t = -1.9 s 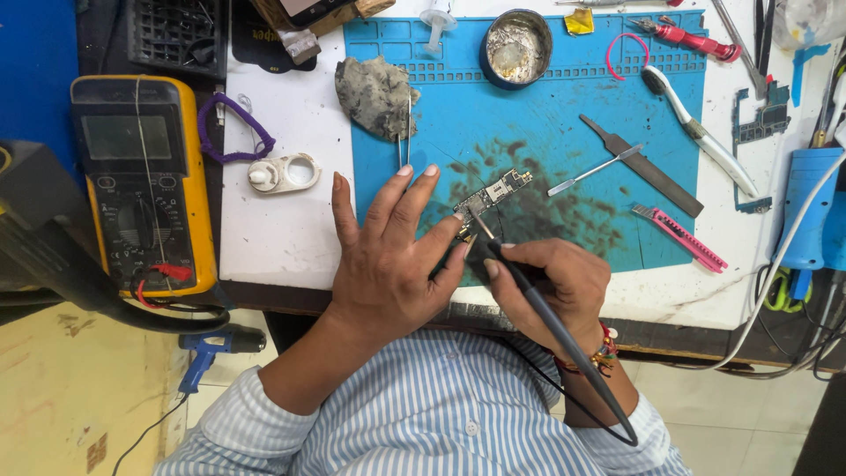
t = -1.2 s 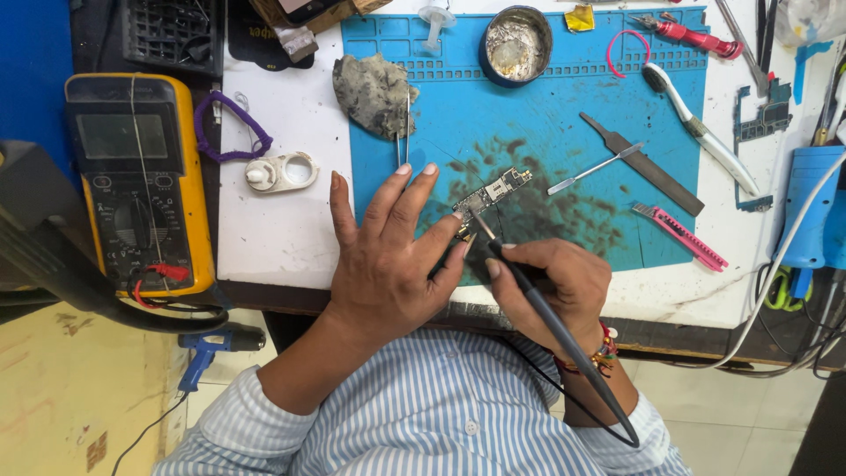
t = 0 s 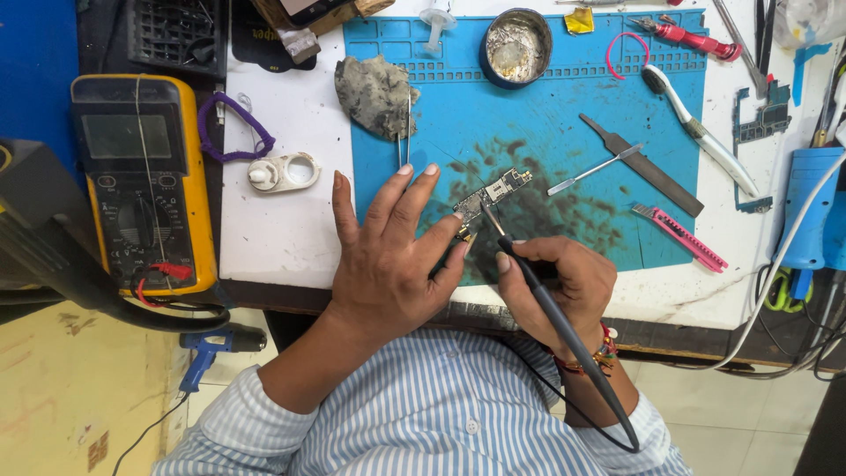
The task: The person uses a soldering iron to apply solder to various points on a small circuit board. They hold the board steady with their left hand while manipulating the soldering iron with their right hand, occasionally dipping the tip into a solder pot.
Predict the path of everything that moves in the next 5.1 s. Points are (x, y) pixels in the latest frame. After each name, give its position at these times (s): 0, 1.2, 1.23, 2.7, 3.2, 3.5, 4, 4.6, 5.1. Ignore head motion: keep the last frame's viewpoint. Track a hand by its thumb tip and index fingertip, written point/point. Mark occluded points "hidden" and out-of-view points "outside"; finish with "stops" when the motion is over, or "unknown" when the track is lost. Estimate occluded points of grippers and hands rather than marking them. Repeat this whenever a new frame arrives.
black soldering iron: (554, 313) (549, 307) (549, 307) (541, 310) (548, 309) (547, 310) (546, 309) (549, 312) (563, 294)
right hand: (504, 254)/(520, 245) (503, 253)/(520, 243) (503, 254)/(520, 242) (492, 259)/(509, 246) (497, 255)/(514, 243) (497, 255)/(514, 244) (499, 255)/(516, 244) (502, 253)/(519, 242) (531, 238)/(535, 218)

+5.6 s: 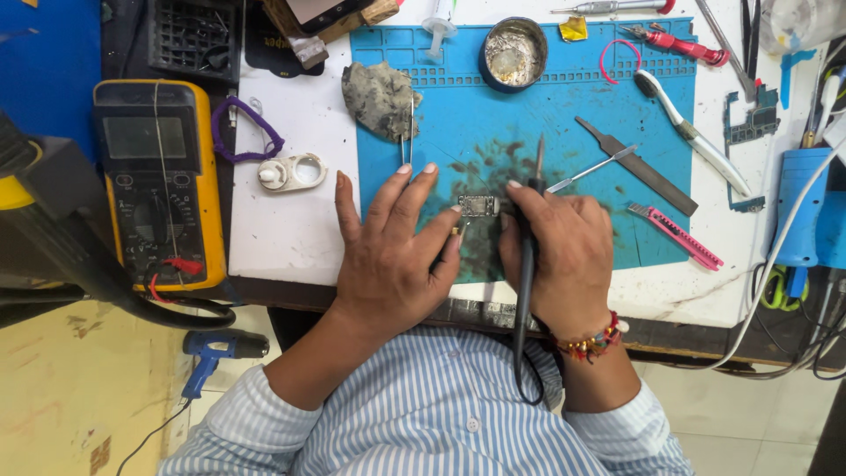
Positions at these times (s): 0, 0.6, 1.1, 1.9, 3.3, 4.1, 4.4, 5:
black soldering iron: (527, 260) (559, 300) stops
right hand: (509, 223)/(514, 184) (521, 254)/(534, 237) (507, 256)/(520, 247) (505, 254)/(519, 244) stops

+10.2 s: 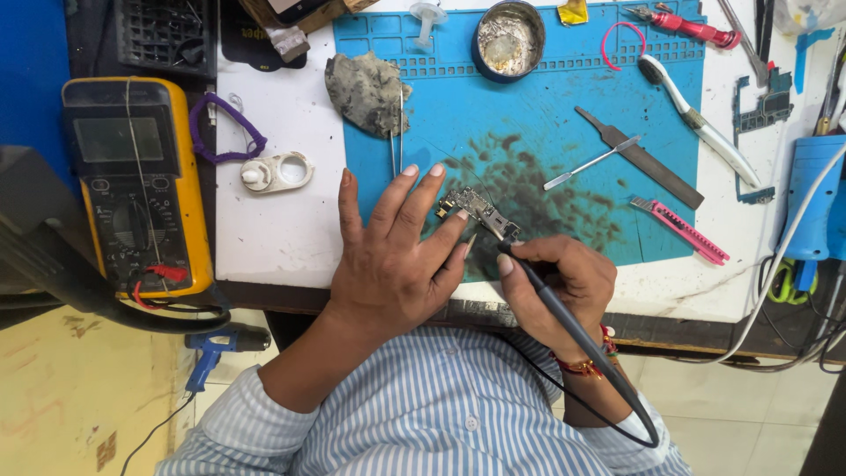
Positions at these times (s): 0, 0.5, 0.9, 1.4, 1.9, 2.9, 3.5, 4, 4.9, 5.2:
left hand: (465, 249)/(457, 216) (466, 249)/(457, 216) (465, 249)/(457, 216) (465, 249)/(457, 216) (466, 248)/(458, 217) (466, 250)/(458, 217) (465, 250)/(457, 217) (465, 250)/(457, 217) (486, 269)/(457, 207) (464, 259)/(460, 214)
right hand: (509, 255)/(521, 249) (508, 256)/(520, 247) (510, 254)/(523, 246) (508, 255)/(520, 247) (506, 256)/(518, 247) (503, 256)/(516, 245) (498, 256)/(513, 244) (499, 258)/(514, 244) (537, 260)/(560, 231) (530, 255)/(543, 244)

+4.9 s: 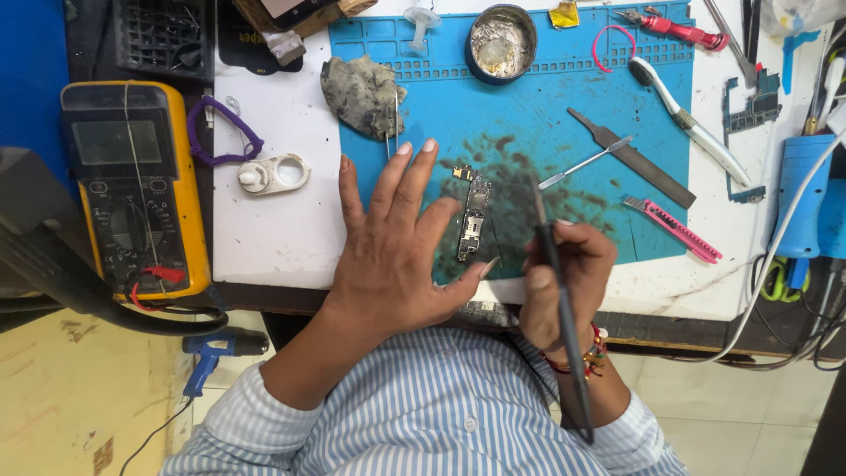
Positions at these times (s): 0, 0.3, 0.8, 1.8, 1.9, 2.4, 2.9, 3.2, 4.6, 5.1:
black soldering iron: (564, 304) (568, 306) (555, 309) (550, 309) (552, 304) (549, 309) stops
left hand: (478, 265)/(450, 204) (457, 255)/(453, 211) (458, 243)/(445, 219) stops
right hand: (529, 255)/(551, 226) (522, 251)/(535, 240) (506, 259)/(523, 250) (505, 258)/(521, 249) (506, 256)/(522, 246) (504, 257)/(519, 248) stops

